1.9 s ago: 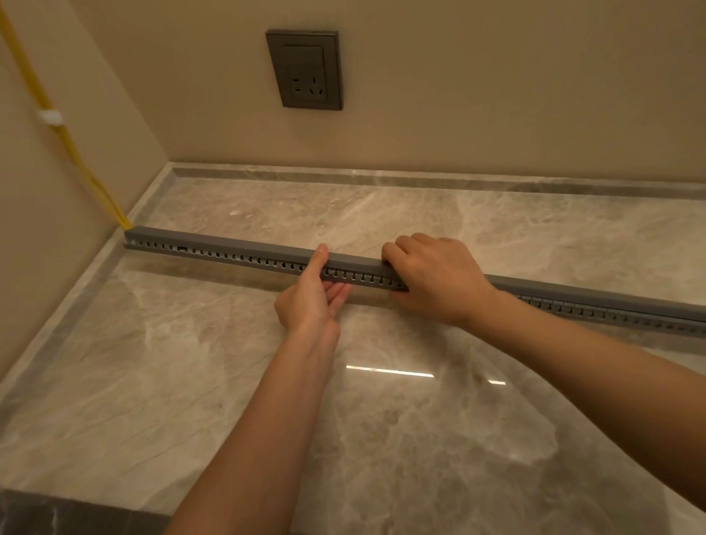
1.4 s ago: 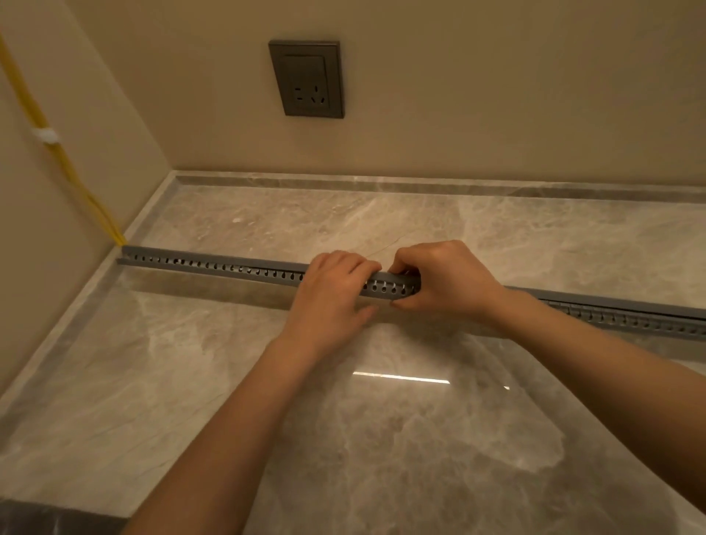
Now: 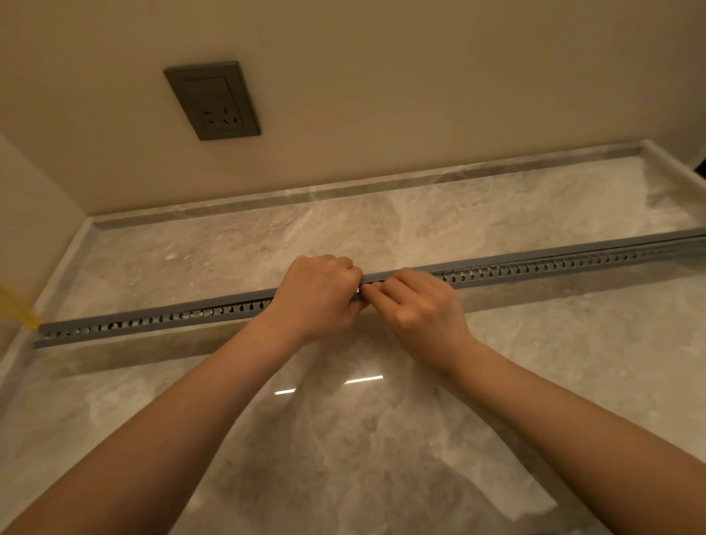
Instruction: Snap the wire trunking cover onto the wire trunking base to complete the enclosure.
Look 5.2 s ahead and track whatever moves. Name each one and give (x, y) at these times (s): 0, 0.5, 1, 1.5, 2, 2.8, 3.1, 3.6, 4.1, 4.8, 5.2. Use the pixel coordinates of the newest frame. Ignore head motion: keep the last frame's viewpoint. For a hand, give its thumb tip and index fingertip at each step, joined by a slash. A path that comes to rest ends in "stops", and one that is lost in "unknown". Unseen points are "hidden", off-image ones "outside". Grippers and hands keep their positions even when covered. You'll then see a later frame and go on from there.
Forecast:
long gray slotted wire trunking with cover: (386, 287) (381, 283) (382, 280) (380, 282) (382, 280) (392, 281) (393, 283) (397, 276) (398, 262) (368, 258) (363, 258)
left hand: (371, 286)/(355, 279) (363, 289)/(343, 282) (332, 298)/(326, 277) (342, 293)/(331, 291) (335, 295)/(326, 282) (347, 294)/(330, 288) (349, 292)/(334, 290) (318, 285)/(330, 271) (261, 287)/(270, 279) (306, 278)/(308, 266) (310, 267)/(309, 260)
right hand: (378, 279)/(378, 291) (365, 282)/(368, 268) (360, 292)/(353, 270) (363, 299)/(355, 301) (359, 292)/(353, 264) (356, 293)/(360, 278) (359, 296)/(362, 280) (361, 284)/(357, 271) (395, 265)/(377, 253) (361, 268)/(353, 264) (379, 261)/(366, 244)

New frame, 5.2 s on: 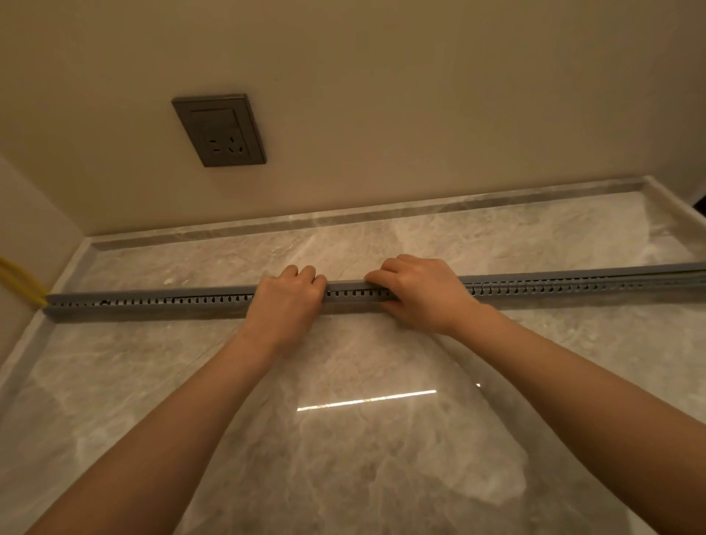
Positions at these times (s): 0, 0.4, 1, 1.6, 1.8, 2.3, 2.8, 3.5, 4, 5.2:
left hand: (309, 298)/(309, 290) (315, 300)/(310, 292) (413, 299)/(415, 276) (416, 301)/(414, 280) (415, 298)/(410, 282) (418, 301)/(407, 290) (411, 303)/(401, 297) (433, 301)/(434, 292) (443, 288)/(438, 283) (510, 301)/(507, 292)
right hand: (380, 295)/(367, 276) (450, 299)/(440, 273) (454, 296)/(441, 278) (431, 280)/(440, 280) (436, 278)/(445, 280) (446, 292)/(446, 284) (447, 284)/(447, 285) (472, 293)/(471, 282) (510, 301)/(497, 274) (556, 300)/(549, 276)

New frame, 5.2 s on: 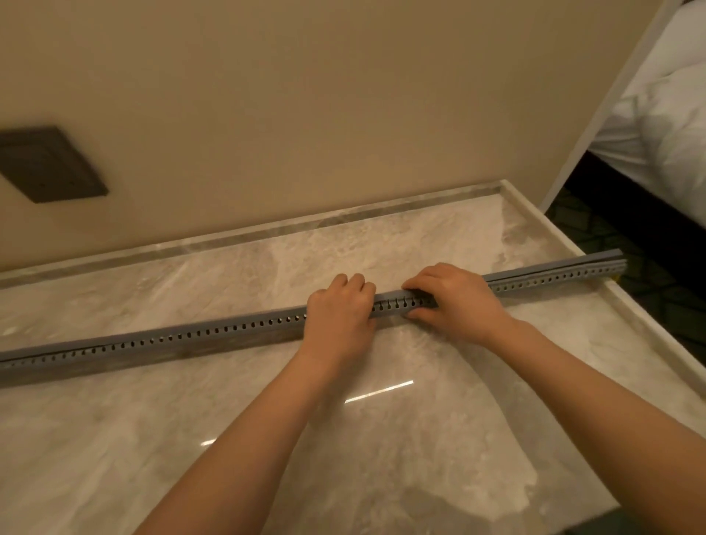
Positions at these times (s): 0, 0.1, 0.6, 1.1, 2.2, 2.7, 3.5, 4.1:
long gray slotted wire trunking with cover: (226, 329) (234, 328) (251, 316) (253, 310) (247, 317) (244, 314) (314, 285) (309, 290)
left hand: (367, 314)/(362, 305) (378, 314)/(369, 306) (372, 316)/(373, 306) (374, 317)/(371, 303) (391, 296)/(376, 293) (410, 292)/(403, 288) (460, 274)/(451, 268) (473, 290)/(460, 281)
right hand: (405, 308)/(402, 285) (407, 299)/(403, 289) (398, 286)/(403, 285) (404, 281)/(403, 279) (412, 291)/(413, 280) (426, 293)/(423, 285) (475, 280)/(465, 272) (489, 269)/(481, 270)

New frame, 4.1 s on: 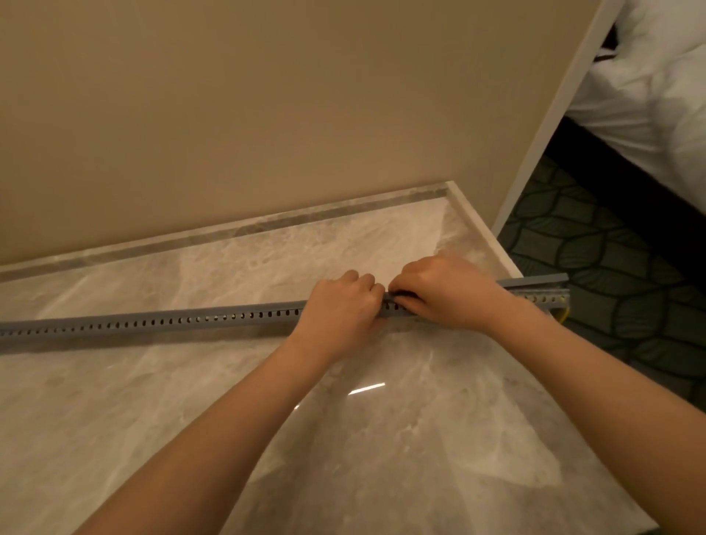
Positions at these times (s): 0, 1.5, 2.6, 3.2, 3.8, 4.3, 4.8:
long gray slotted wire trunking with cover: (171, 320) (165, 333) (172, 330) (169, 334) (193, 323) (208, 328) (225, 324)
left hand: (379, 316)/(366, 304) (393, 307)/(370, 299) (418, 306)/(391, 295) (417, 302)/(390, 300) (451, 303)/(438, 289) (463, 299)/(441, 294) (489, 305)/(474, 290)
right hand: (391, 294)/(390, 292) (418, 306)/(416, 290) (412, 308)/(420, 290) (416, 305)/(421, 293) (476, 306)/(465, 285) (490, 300)/(484, 290) (510, 305)/(494, 286)

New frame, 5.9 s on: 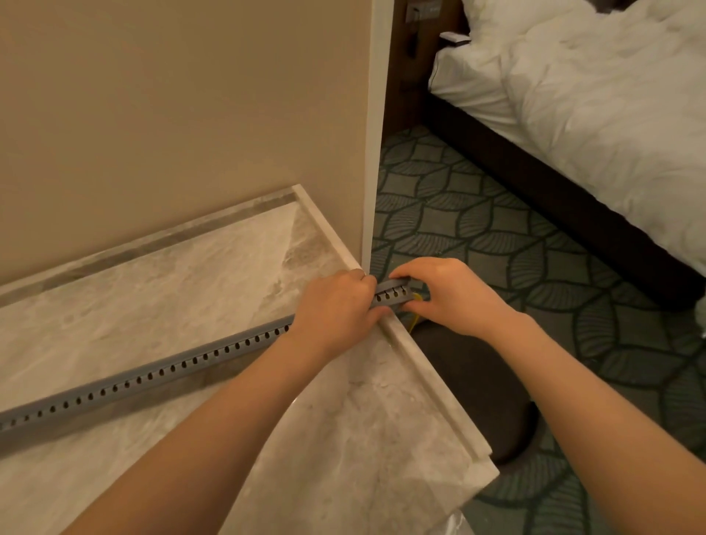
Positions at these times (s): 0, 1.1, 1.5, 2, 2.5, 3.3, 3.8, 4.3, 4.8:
long gray slotted wire trunking with cover: (55, 406) (44, 416) (42, 406) (26, 425) (15, 389) (2, 329) (10, 294) outside outside
left hand: (391, 297)/(369, 287) (367, 304)/(364, 295) (370, 308)/(366, 294) (343, 338)/(329, 324) (321, 317)/(303, 299) (179, 284)/(165, 274) (173, 249)/(156, 241) (141, 256)/(132, 235) outside
right hand: (402, 306)/(389, 275) (399, 307)/(390, 290) (399, 309)/(394, 294) (402, 317)/(386, 296) (332, 313)/(335, 298) (264, 255)/(274, 234) (238, 224)/(246, 205) (236, 221)/(237, 200) (74, 277)/(71, 257)

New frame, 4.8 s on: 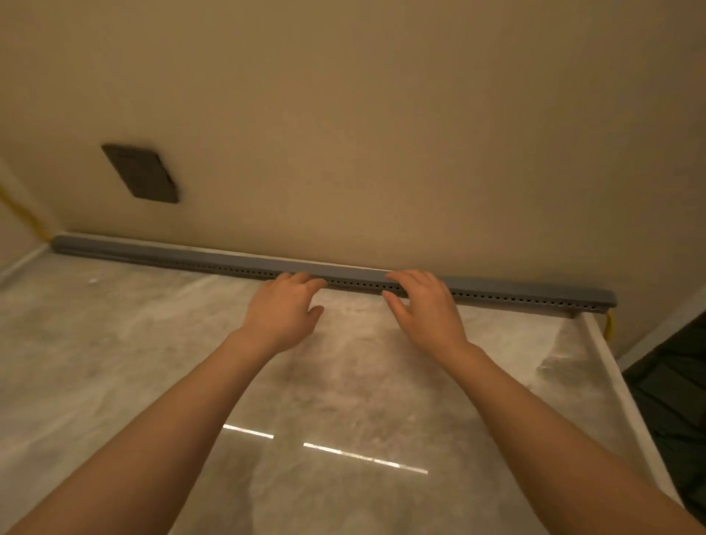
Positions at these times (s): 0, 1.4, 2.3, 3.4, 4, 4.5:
long gray slotted wire trunking with cover: (298, 272) (223, 256) (231, 246) (261, 248) stops
left hand: (325, 300)/(326, 272) (71, 251)/(67, 220) (79, 257)/(70, 213) (140, 224)/(145, 217) (188, 226)/(206, 252) (230, 227)/(254, 257)
right hand: (386, 291)/(388, 274) (140, 259)/(157, 248) (161, 246)/(156, 232) (234, 205)/(233, 248) (253, 225)/(254, 259) (332, 231)/(320, 262)

